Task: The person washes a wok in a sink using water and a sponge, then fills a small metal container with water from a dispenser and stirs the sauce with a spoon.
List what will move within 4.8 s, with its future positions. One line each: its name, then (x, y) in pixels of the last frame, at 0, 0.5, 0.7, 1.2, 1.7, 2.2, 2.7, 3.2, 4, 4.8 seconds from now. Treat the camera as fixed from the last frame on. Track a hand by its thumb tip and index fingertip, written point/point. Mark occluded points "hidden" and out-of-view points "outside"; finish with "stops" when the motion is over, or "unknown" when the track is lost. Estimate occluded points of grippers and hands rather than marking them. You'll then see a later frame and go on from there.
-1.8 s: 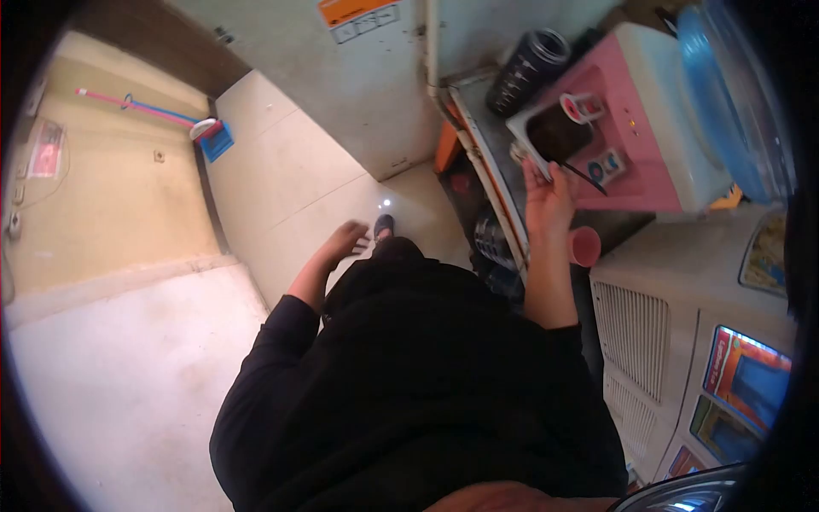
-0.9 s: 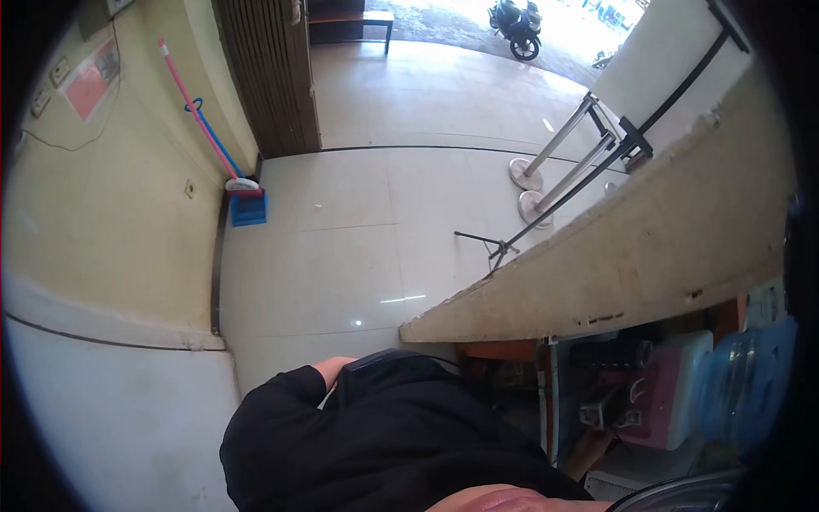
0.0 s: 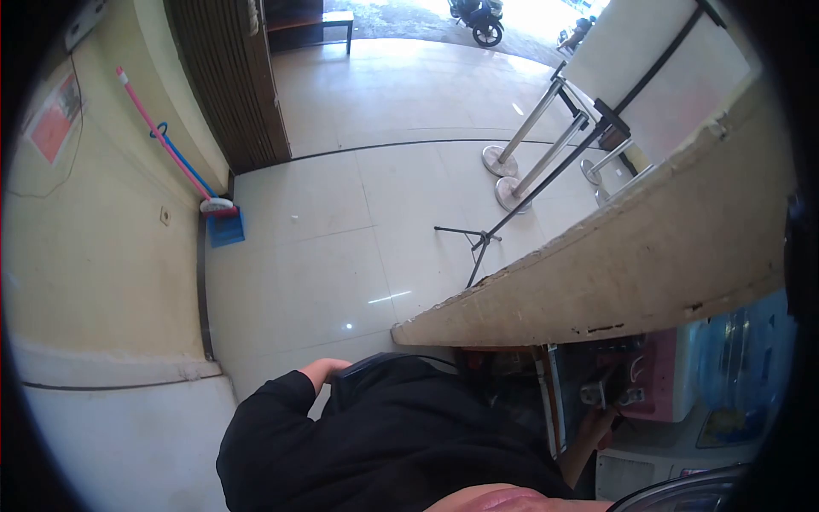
black spoon: hidden (613, 407) (614, 409) (617, 408) (618, 407) (614, 408) (616, 407) (612, 408) (633, 406) (626, 400)
left hand: (362, 379)/(362, 387) (369, 441)/(397, 444) outside outside outside outside (600, 384)/(590, 385) (611, 380)/(609, 380) (611, 375)/(612, 371) (611, 374)/(614, 370)
right hand: (607, 406)/(609, 399) (609, 404)/(611, 398) (609, 403)/(612, 397) (608, 403)/(611, 397) (608, 400)/(610, 399) (607, 401)/(609, 400) (612, 402)/(616, 400) (613, 403)/(614, 400) (629, 405)/(634, 401) (625, 397)/(628, 398)

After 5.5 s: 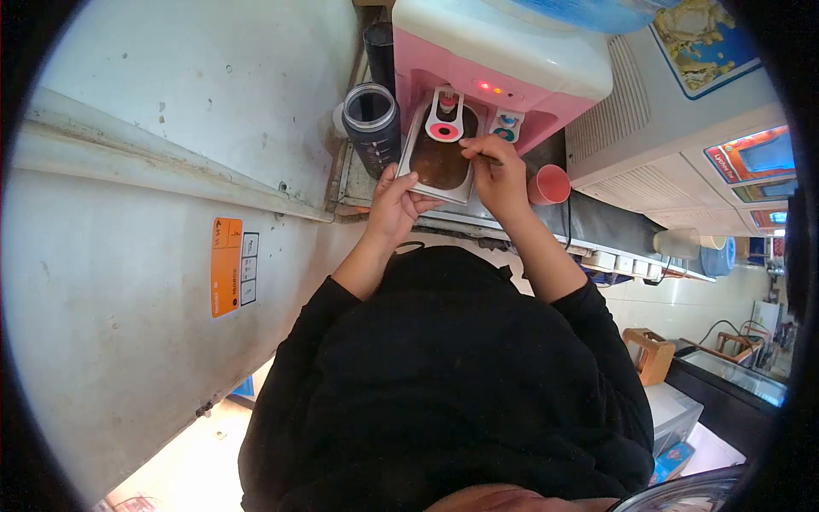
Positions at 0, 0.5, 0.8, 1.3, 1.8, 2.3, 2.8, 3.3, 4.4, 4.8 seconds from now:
black spoon: (466, 150) (478, 165) (481, 164) (469, 151) (481, 163) (487, 158) (460, 166) (439, 178) (479, 165) (491, 164)
right hand: (474, 155)/(473, 151) (476, 162)/(481, 161) (493, 152)/(500, 154) (481, 160)/(481, 154) (480, 160)/(485, 157) (496, 152)/(503, 152) (476, 178)/(484, 167) (462, 187)/(467, 169) (486, 161)/(485, 158) (508, 150)/(509, 147)

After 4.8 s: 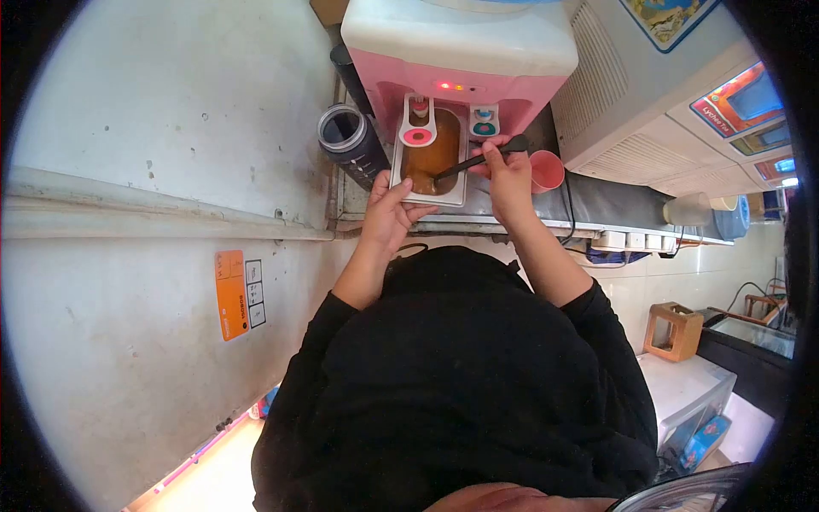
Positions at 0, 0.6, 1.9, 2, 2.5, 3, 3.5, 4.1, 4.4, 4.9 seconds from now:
black spoon: (471, 161) (450, 151) (455, 154) (450, 151) (467, 167) (470, 157) (435, 183) (424, 186) (422, 187) (447, 168)
right hand: (486, 144)/(487, 141) (461, 161)/(459, 157) (468, 165)/(466, 158) (465, 163)/(461, 157) (471, 159)/(474, 157) (489, 152)/(492, 147) (472, 184)/(476, 176) (448, 202)/(449, 192) (447, 211)/(460, 184) (456, 174)/(451, 168)

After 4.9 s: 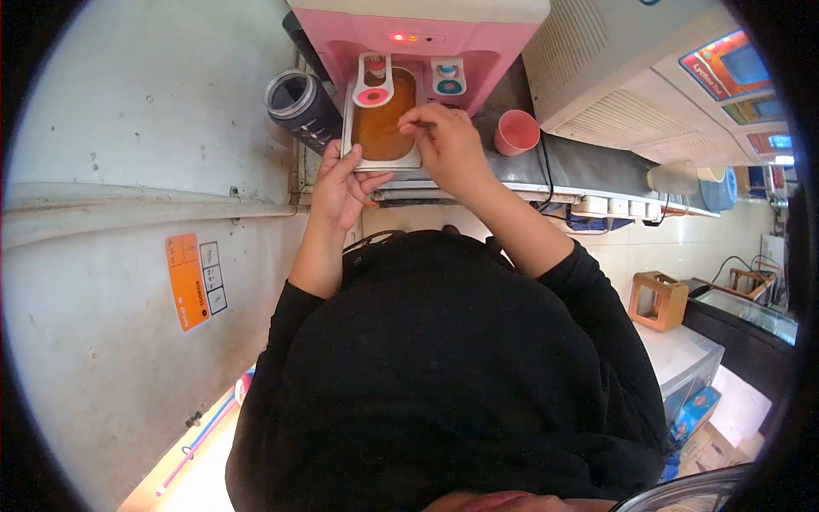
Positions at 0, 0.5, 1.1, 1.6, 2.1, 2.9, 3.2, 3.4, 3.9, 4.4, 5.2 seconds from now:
black spoon: (404, 127) (432, 122) (403, 135) (378, 158) (379, 156) (376, 151) (374, 152) stops
right hand: (415, 133)/(409, 126) (459, 97)/(451, 97) (427, 136)/(429, 120) (410, 152)/(413, 142) (412, 150)/(415, 139) (411, 148)/(413, 139) (408, 148)/(413, 139) (411, 145)/(415, 139) (430, 131)/(433, 120) (429, 127)/(429, 115) (421, 115)/(418, 111)

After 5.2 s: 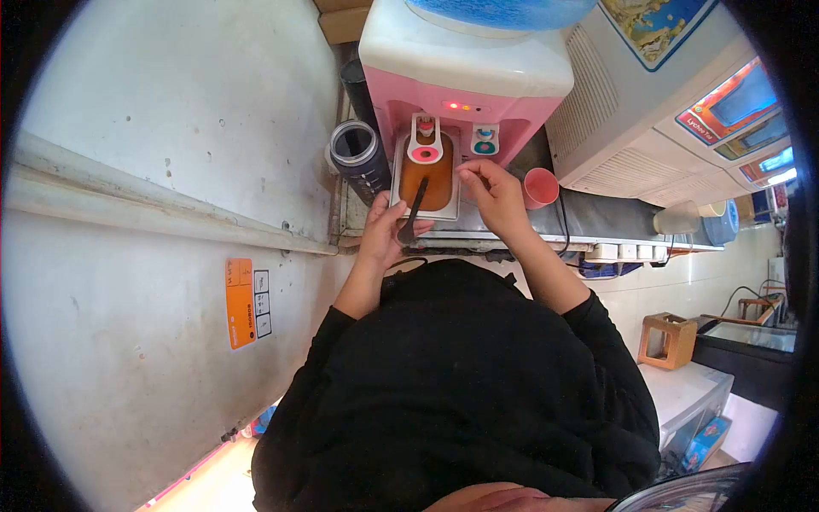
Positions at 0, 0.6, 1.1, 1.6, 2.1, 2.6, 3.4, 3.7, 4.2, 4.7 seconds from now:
rectangular metal container: (426, 173) (426, 175) (428, 181) (441, 201) (603, 313) (709, 341) (757, 314) (765, 294) (775, 277) (781, 268)
black spoon: (417, 202) (419, 204) (420, 206) (427, 225) (580, 336) (701, 347) (756, 315) (764, 294) (775, 275) (780, 266)
left hand: (402, 204)/(403, 195) (403, 204)/(404, 197) (406, 207)/(407, 201) (415, 232)/(417, 225) (570, 341)/(567, 331) (701, 345)/(700, 340) (758, 311)/(756, 309) (766, 291)/(764, 291) (776, 272)/(774, 271) (781, 264)/(780, 263)
right hand: (466, 174)/(463, 170) (435, 155)/(440, 164) (447, 148)/(457, 144) (456, 237)/(455, 228) (600, 345)/(598, 333) (701, 365)/(700, 358) (754, 328)/(753, 326) (763, 307)/(762, 305) (774, 285)/(774, 285) (779, 275)/(779, 275)

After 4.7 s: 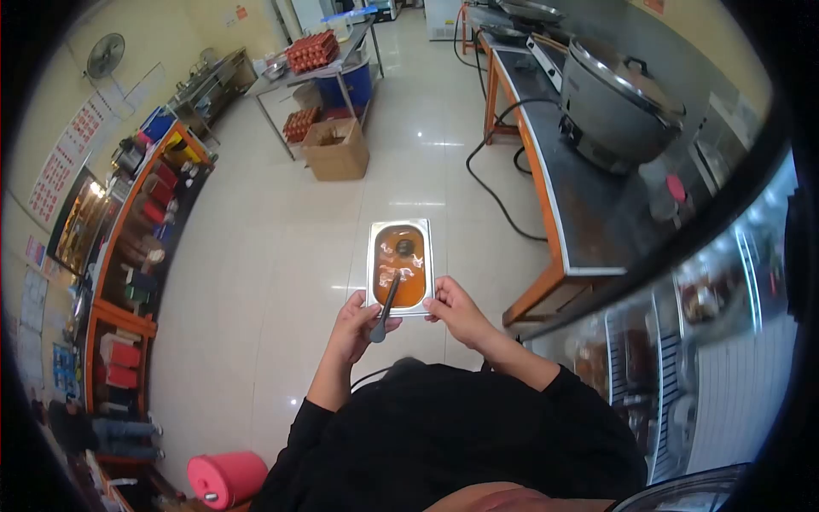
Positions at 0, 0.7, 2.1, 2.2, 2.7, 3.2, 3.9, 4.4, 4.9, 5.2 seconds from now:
rectangular metal container: (399, 266) (435, 84) (504, 44) (508, 45) (520, 49) stops
black spoon: (390, 297) (426, 89) (495, 41) (500, 42) (510, 44) (516, 35) stops
left hand: (378, 305)/(377, 295) (419, 88)/(420, 89) (491, 38)/(493, 41) (496, 39)/(497, 41) (508, 42)/(508, 44) (528, 42)/(527, 43) (533, 49)/(530, 52) (533, 47)/(530, 51) (536, 22)/(532, 28) (546, 26)/(543, 29)
right hand: (425, 300)/(426, 293) (443, 95)/(445, 95) (501, 47)/(503, 47) (505, 47)/(507, 48) (512, 48)/(519, 49) (506, 37)/(508, 34) (515, 38)/(517, 38) stops

